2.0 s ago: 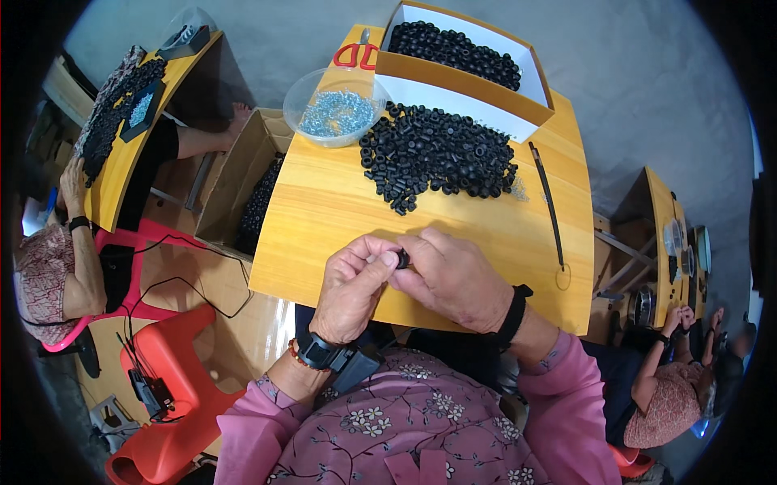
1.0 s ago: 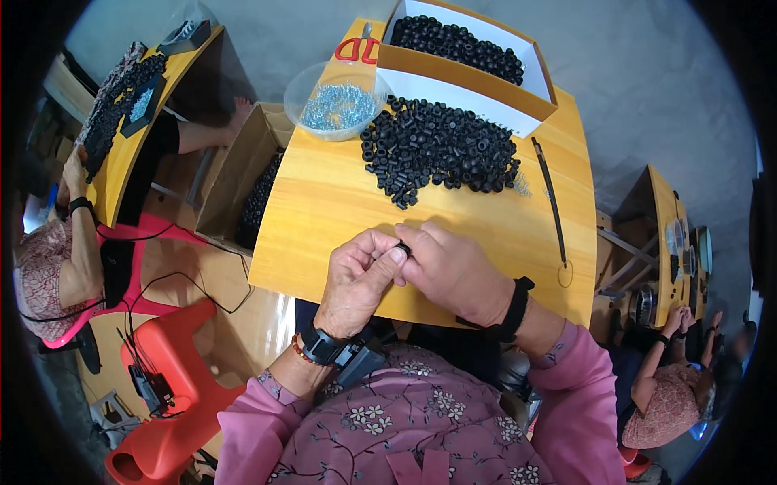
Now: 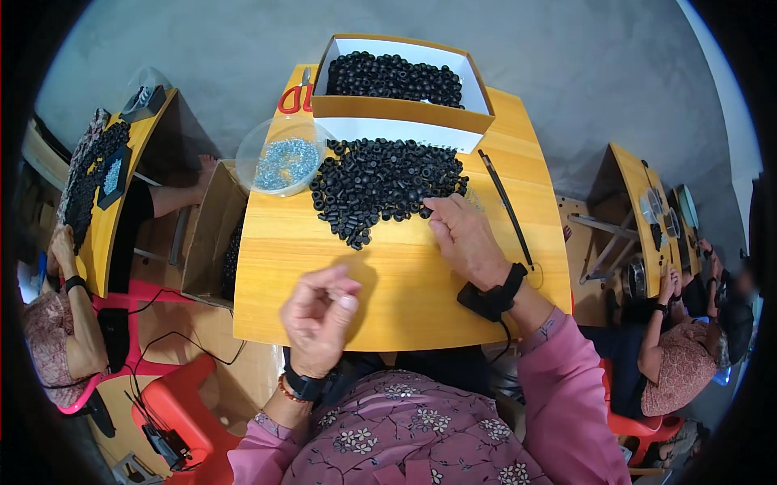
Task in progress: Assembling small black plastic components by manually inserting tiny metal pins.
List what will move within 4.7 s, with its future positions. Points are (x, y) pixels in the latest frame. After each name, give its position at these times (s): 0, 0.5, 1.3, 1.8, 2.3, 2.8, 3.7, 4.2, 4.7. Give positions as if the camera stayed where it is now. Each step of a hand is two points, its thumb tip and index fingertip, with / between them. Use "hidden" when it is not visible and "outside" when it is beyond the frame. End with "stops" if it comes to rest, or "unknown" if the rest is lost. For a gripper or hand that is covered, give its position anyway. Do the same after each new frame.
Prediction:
round black plastic cap: (426, 212) (407, 253) (378, 303) (376, 298) (376, 295) (375, 293) (371, 289) (374, 294) (374, 296)
tiny metal pin: hidden hidden hidden hidden hidden (414, 284) (377, 285) hidden hidden
left hand: (350, 295)/(340, 267) (369, 296)/(363, 274) (378, 302)/(379, 297) (375, 301)/(377, 288) (375, 300)/(375, 287) (374, 295)/(374, 285) (369, 295)/(367, 283) (372, 297)/(369, 289) (372, 300)/(369, 291)
right hand: (434, 223)/(427, 205) (417, 256)/(417, 247) (485, 211)/(486, 205) (476, 235)/(479, 230) (463, 247)/(463, 240) (424, 284)/(426, 280) (394, 300)/(379, 291) (466, 230)/(458, 221) (453, 235)/(453, 234)

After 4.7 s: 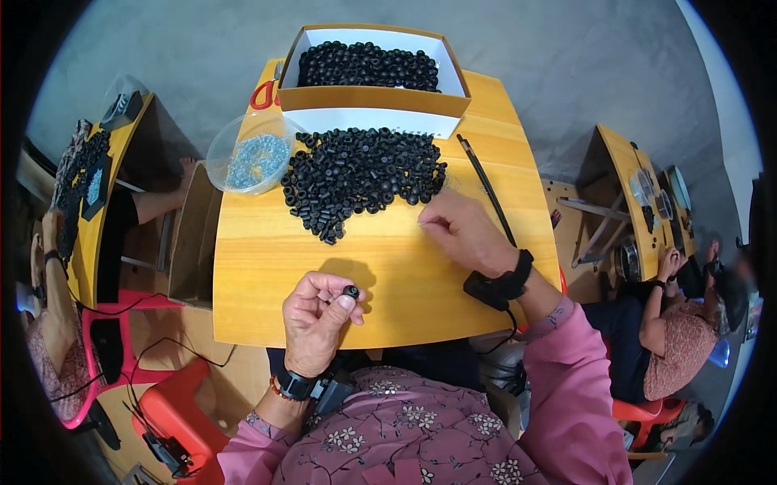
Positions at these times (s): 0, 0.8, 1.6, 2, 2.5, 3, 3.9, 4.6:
small black plastic insert: hidden hidden hidden (384, 222) hidden hidden (361, 278) (350, 281)
right hand: (432, 224)/(431, 223) (468, 200)/(466, 199) (401, 213)/(394, 204) (397, 225)/(389, 216) (384, 221)/(387, 211) (392, 271)/(393, 264) (372, 281)/(362, 269) (362, 284)/(351, 274)

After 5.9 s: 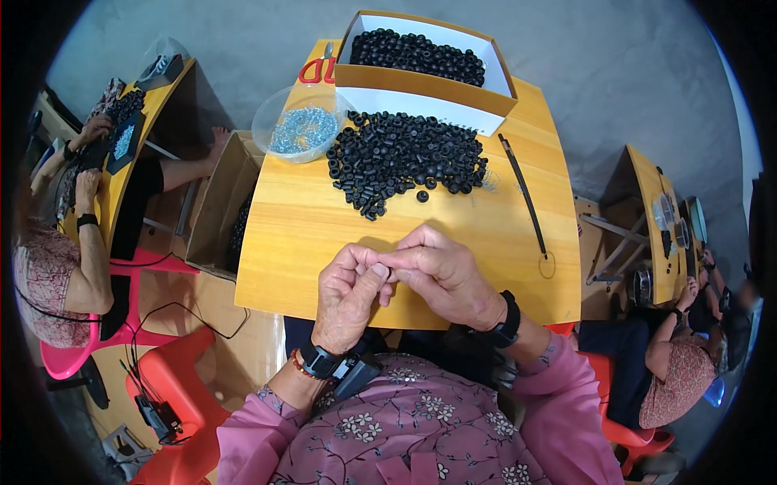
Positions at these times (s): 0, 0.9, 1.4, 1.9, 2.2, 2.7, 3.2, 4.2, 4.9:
round black plastic cap: hidden (385, 266) (378, 264) (349, 249) (224, 215) hidden hidden hidden hidden
round black plastic cap: (422, 196) (422, 196) (422, 196) (422, 196) (422, 196) (422, 196) (422, 196) (409, 226) (379, 255)
tiny metal pin: hidden hidden hidden hidden hidden hidden hidden (462, 287) (387, 250)
left hand: (383, 264)/(382, 263) (381, 268)/(388, 268) (382, 267)/(386, 267) (342, 249)/(352, 249) (216, 216)/(225, 210) (282, 230)/(276, 214) (388, 250)/(384, 235) (405, 230)/(407, 225) (363, 253)/(378, 243)
right hand: (401, 276)/(381, 257) (391, 282)/(388, 247) (388, 286)/(382, 255) (412, 290)/(417, 258) (483, 264)/(484, 249) (481, 202)/(480, 192) (470, 209)/(475, 210) (472, 287)/(467, 286) (402, 254)/(397, 244)

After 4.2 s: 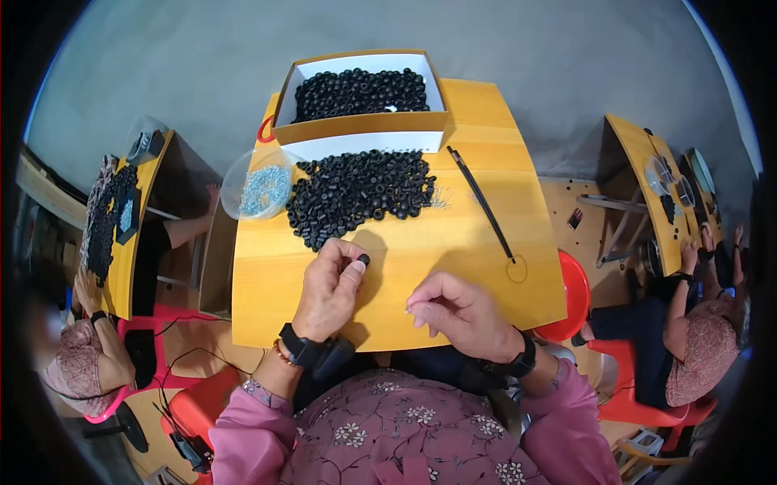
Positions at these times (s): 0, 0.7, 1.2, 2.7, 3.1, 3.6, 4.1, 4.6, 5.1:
round black plastic cap: (363, 259) (326, 293) (337, 285) (324, 285) (312, 283) (334, 268) (340, 270) (356, 281) (355, 283)
small black plastic insert: hidden hidden hidden (343, 255) (358, 261) (378, 268) (403, 277) (377, 274) (366, 276)
tiny metal pin: (408, 310) (331, 288) hidden hidden hidden hidden hidden hidden hidden
left hand: (359, 264)/(361, 259) (314, 293)/(327, 282) (330, 282)/(342, 276) (325, 291)/(323, 279) (316, 287)/(312, 275) (337, 269)/(335, 262) (338, 274)/(344, 258) (356, 287)/(356, 276) (355, 290)/(355, 277)
right hand: (417, 310)/(414, 309) (343, 290)/(339, 282) (353, 283)/(344, 274) (348, 262)/(355, 253) (383, 278)/(383, 269) (416, 284)/(414, 279) (408, 278)/(407, 272) (385, 276)/(380, 265) (375, 281)/(369, 270)

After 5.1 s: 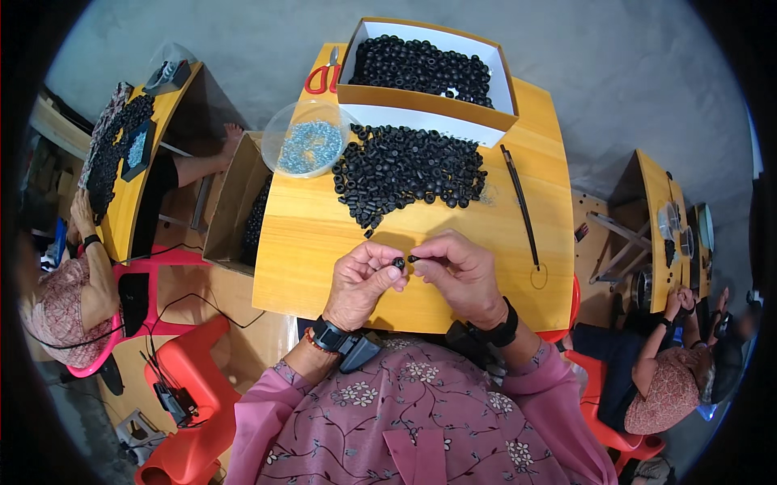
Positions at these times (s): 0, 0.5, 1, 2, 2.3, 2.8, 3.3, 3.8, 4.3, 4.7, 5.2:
left hand: (396, 269)/(397, 256) (399, 272)/(394, 257) (400, 274)/(392, 260) (397, 267)/(392, 259) (383, 261)/(384, 260) (380, 257)/(385, 258) (381, 258)/(389, 255) (387, 257)/(395, 259) (388, 256)/(396, 258) (391, 262)/(397, 262) (395, 264)/(393, 263)
right hand: (420, 265)/(417, 253) (412, 267)/(410, 258) (410, 267)/(407, 260) (401, 282)/(395, 255) (397, 277)/(394, 255) (392, 278)/(394, 256) (395, 275)/(391, 256) (394, 283)/(390, 254) (395, 281)/(402, 264) (400, 276)/(403, 251) (402, 274)/(396, 246)

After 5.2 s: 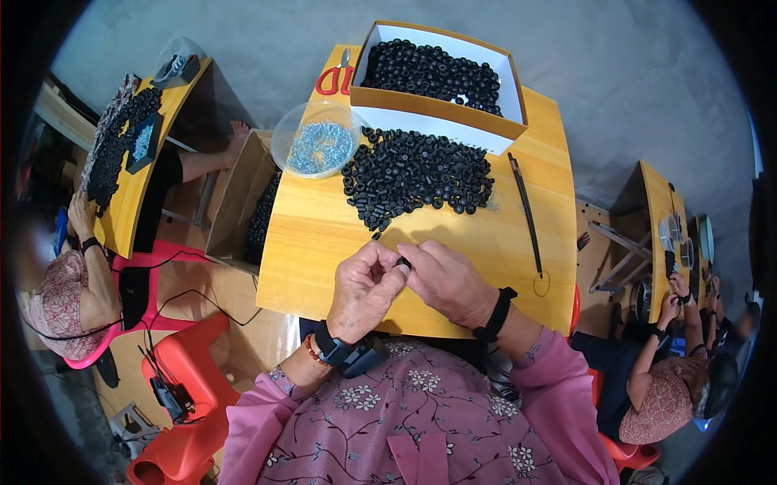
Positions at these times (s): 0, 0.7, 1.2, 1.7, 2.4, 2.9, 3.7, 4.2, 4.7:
right hand: (409, 277)/(404, 249) (422, 275)/(416, 240) (425, 261)/(411, 244) (421, 263)/(409, 251) (424, 265)/(412, 248) (427, 271)/(413, 254) (427, 284)/(414, 270) (417, 292)/(408, 268) (400, 288)/(404, 266)

